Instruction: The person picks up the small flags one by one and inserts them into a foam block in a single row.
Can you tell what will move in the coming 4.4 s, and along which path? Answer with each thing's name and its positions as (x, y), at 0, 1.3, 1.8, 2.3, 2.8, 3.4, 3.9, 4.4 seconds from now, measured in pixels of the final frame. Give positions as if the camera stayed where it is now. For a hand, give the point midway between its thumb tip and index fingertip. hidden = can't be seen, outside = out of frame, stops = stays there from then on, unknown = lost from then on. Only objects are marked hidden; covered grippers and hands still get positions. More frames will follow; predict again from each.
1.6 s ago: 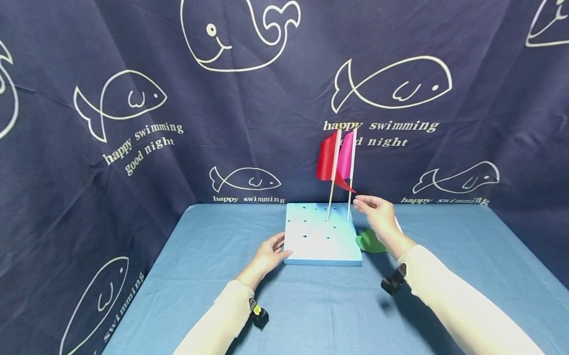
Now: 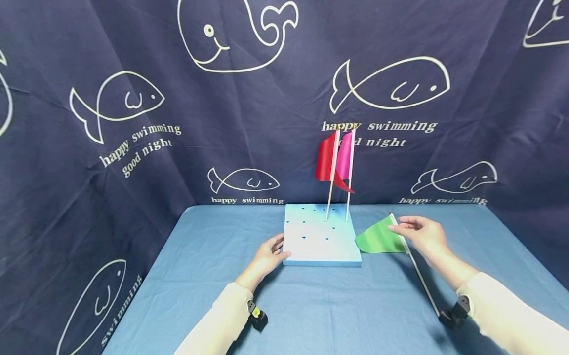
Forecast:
green triangular flag on a white stick: (391, 240) (391, 240) (391, 240) (391, 240) (400, 240) (402, 236) (404, 235) (400, 226)
right hand: (400, 224) (416, 254) (419, 262) (422, 274) (425, 277) (426, 275) (427, 273) (422, 266)

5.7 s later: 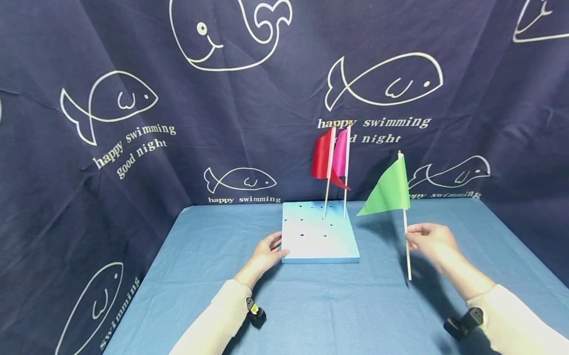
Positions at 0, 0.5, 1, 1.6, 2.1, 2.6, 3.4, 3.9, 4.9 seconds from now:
green triangular flag on a white stick: (396, 193) (392, 186) (392, 184) (387, 176) (370, 168) (359, 161) (335, 157) (316, 151) (300, 162)
right hand: (411, 235) (405, 226) (404, 224) (400, 216) (382, 208) (369, 200) (341, 190) (328, 184) (313, 190)

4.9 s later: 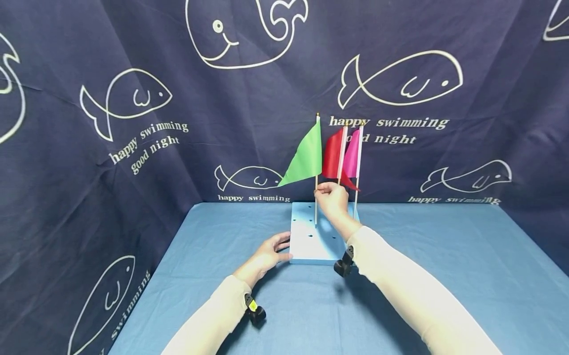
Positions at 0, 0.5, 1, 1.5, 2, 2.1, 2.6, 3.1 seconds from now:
green triangular flag on a white stick: (310, 162) (311, 169) (313, 174) (316, 178) stops
right hand: (323, 190) (318, 190) (318, 193) (319, 198) stops

